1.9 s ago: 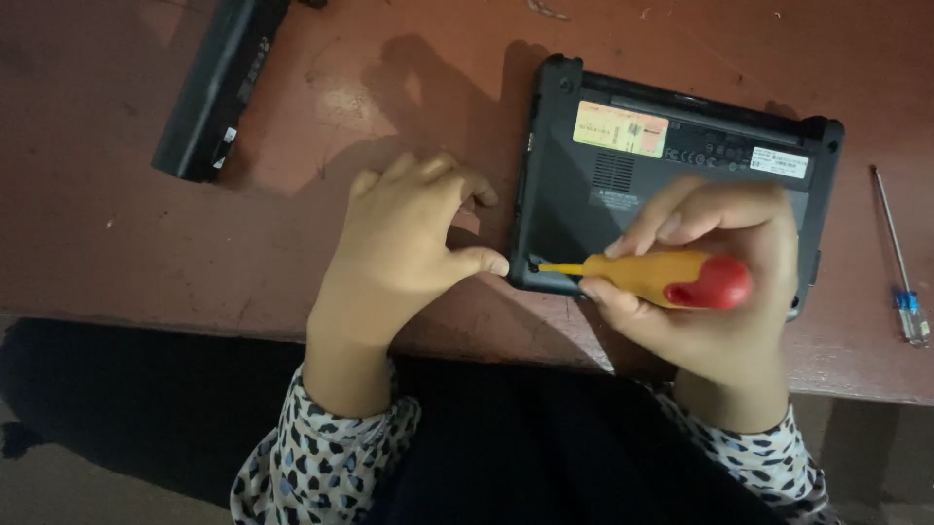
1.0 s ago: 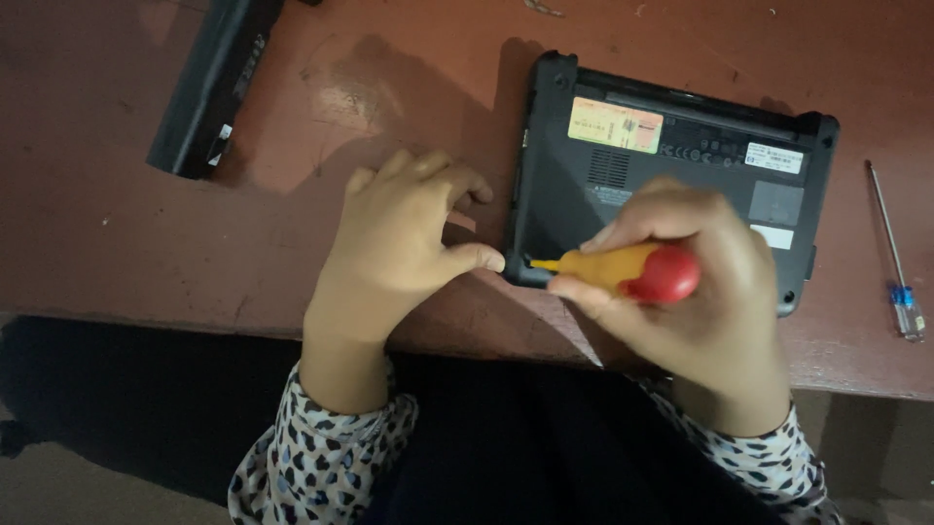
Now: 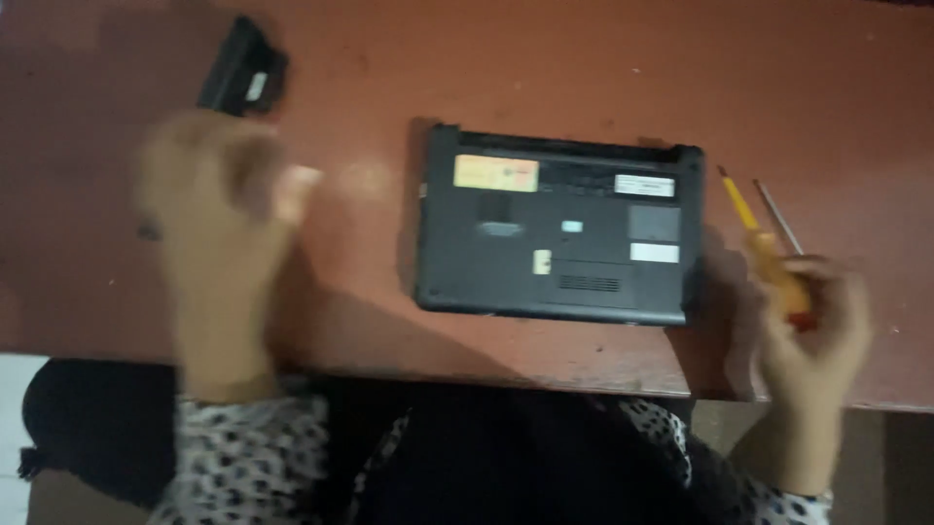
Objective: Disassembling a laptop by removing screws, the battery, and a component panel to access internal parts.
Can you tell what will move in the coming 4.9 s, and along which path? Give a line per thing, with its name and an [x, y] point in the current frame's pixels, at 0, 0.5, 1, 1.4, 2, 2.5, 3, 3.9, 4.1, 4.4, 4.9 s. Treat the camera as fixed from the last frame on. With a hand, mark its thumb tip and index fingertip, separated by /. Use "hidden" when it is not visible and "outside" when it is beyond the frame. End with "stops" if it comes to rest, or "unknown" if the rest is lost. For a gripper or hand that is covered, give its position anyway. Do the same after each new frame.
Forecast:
small black HP laptop: [559, 227] [559, 227] [559, 227] [559, 227] [559, 227] [573, 226] [571, 229] [482, 277] [558, 284] [661, 301] [576, 266]
black laptop battery: [233, 90] [227, 109] [545, 74] [601, 101] [595, 112] [589, 123] [590, 135] [592, 109] [652, 102] hidden hidden
yellow screwdriver with red cap: [768, 255] [742, 250] stops
left hand: [299, 174]/[258, 136] [214, 162]/[169, 130] [489, 104]/[493, 58] [566, 117]/[578, 87] [561, 130]/[570, 98] [595, 193]/[543, 113] [591, 181]/[542, 120] unknown
right hand: [766, 283]/[788, 269] [566, 296]/[612, 221] [655, 195]/[716, 87] [680, 124]/[672, 85] [665, 137]/[657, 102] [598, 203]/[650, 120] [592, 164]/[644, 135] [604, 159]/[578, 126] [684, 215]/[624, 172] [726, 255]/[712, 253] [718, 267]/[718, 206]

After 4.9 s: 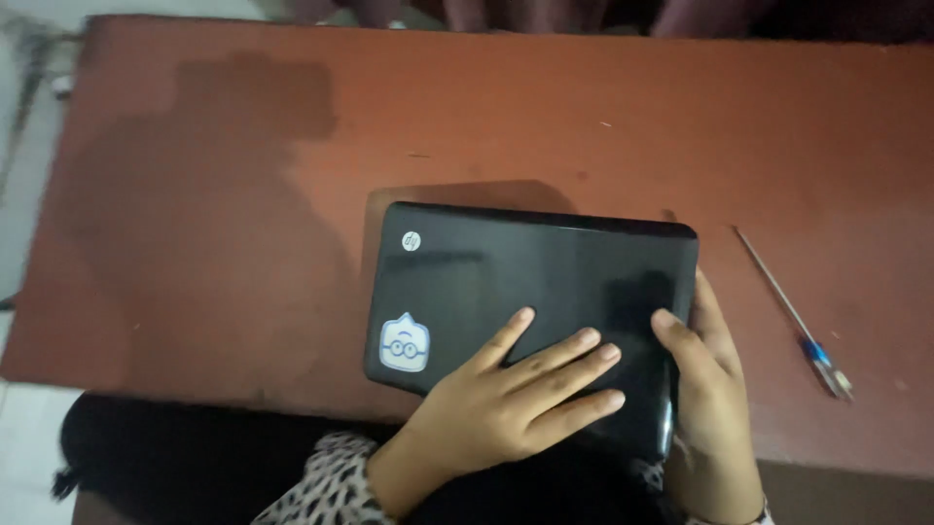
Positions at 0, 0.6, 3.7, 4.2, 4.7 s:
small black HP laptop: [533, 318] [509, 299] [138, 302] [442, 254] [676, 376]
black laptop battery: hidden hidden [40, 207] [342, 200] [598, 179]
left hand: [586, 401]/[620, 394] [589, 375]/[596, 368] [143, 426]/[216, 244] [416, 406]/[444, 306] [627, 493]/[607, 400]
right hand: [657, 318]/[664, 258] [630, 288]/[627, 243] unknown

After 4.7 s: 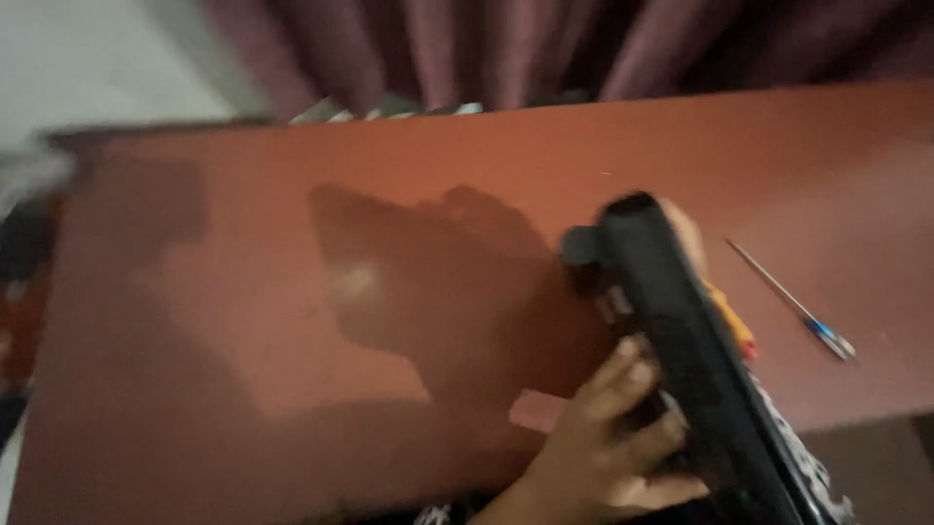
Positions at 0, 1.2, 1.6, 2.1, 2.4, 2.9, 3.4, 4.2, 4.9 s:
small black HP laptop: [693, 372] [539, 338] [529, 334] [528, 342] [525, 338] [526, 335] [529, 339] stops
black laptop battery: [581, 255] [508, 268] [504, 263] [510, 267] [521, 260] [514, 256] [511, 263] [495, 259] [485, 229]
left hand: [710, 483]/[679, 425] [525, 430]/[550, 383] [530, 435]/[545, 383] [481, 341]/[451, 296] [525, 270]/[503, 249] [529, 261]/[503, 255] [490, 287]/[481, 258] [444, 337]/[418, 322] [445, 259]/[420, 245]

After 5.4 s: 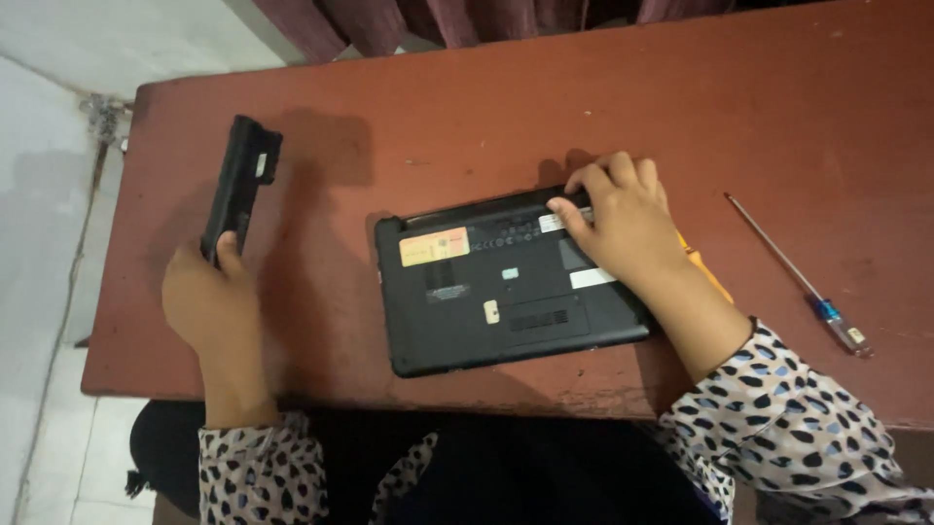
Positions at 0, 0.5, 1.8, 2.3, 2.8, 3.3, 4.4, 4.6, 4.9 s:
black laptop battery: [238, 190] [244, 209] [225, 266] stops
yellow screwdriver with red cap: [698, 262] [698, 262] [691, 281] [639, 275] [653, 256] [606, 279] [617, 282] [611, 283] [658, 274]
left hand: [226, 235]/[215, 254] [250, 256]/[221, 268] [436, 277]/[400, 216] [436, 280]/[397, 219] [434, 279]/[397, 220] [430, 282]/[398, 223] [432, 282]/[399, 223] [431, 284]/[396, 225] [430, 287]/[395, 230]
right hand: [556, 205]/[574, 189] [560, 199]/[572, 189] [653, 269]/[698, 256] [597, 258]/[623, 266] [600, 277]/[655, 225] [561, 307]/[592, 278] [568, 269]/[604, 247] [556, 279]/[595, 257] [612, 283]/[647, 249]

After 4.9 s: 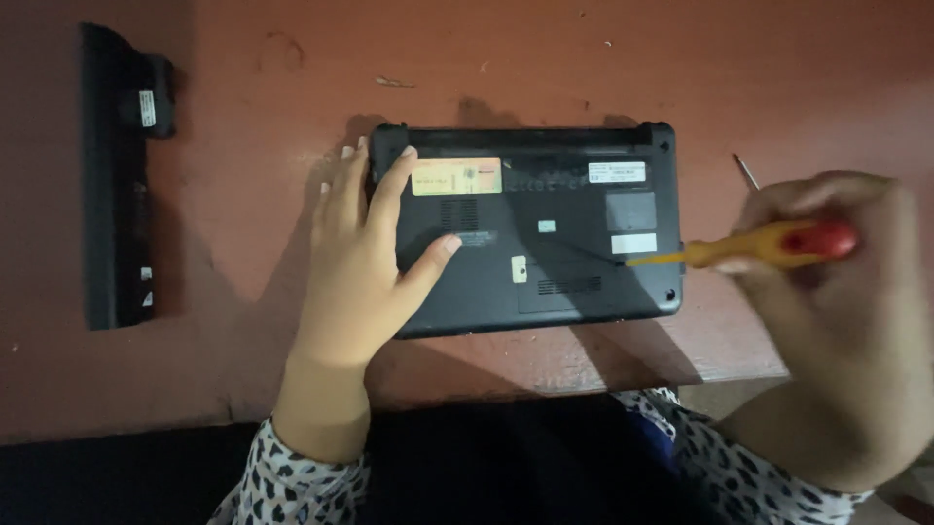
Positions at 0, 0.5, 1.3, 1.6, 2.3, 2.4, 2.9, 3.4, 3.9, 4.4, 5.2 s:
yellow screwdriver with red cap: [737, 249] [738, 234] [735, 257] [733, 248] [730, 244] [736, 258] [732, 230] [734, 255] [739, 240] [651, 235] [591, 257]
right hand: [704, 255]/[763, 221] [710, 247]/[772, 182] [705, 249]/[767, 215] [722, 262]/[808, 195] [698, 226]/[820, 200] [708, 246]/[818, 206] [729, 236]/[759, 189] [741, 245]/[780, 226] [747, 241]/[770, 211] [641, 246]/[677, 199] [569, 264]/[608, 211]

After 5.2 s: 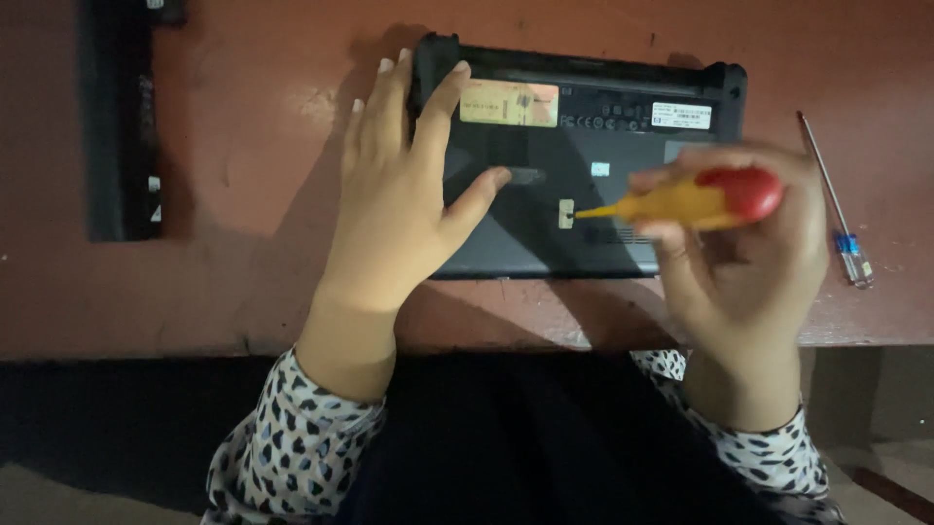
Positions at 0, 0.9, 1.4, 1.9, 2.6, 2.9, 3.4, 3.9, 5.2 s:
yellow screwdriver with red cap: [671, 204] [656, 201] [722, 201] [695, 192] [681, 193] [681, 156] [665, 197] [698, 150] [688, 170]
right hand: [646, 210]/[698, 153] [645, 220]/[662, 137] [704, 229]/[694, 214] [662, 205]/[698, 168] [652, 221]/[675, 168] [663, 181]/[677, 132] [659, 215]/[635, 202] [661, 174]/[690, 125] [658, 204]/[694, 105]

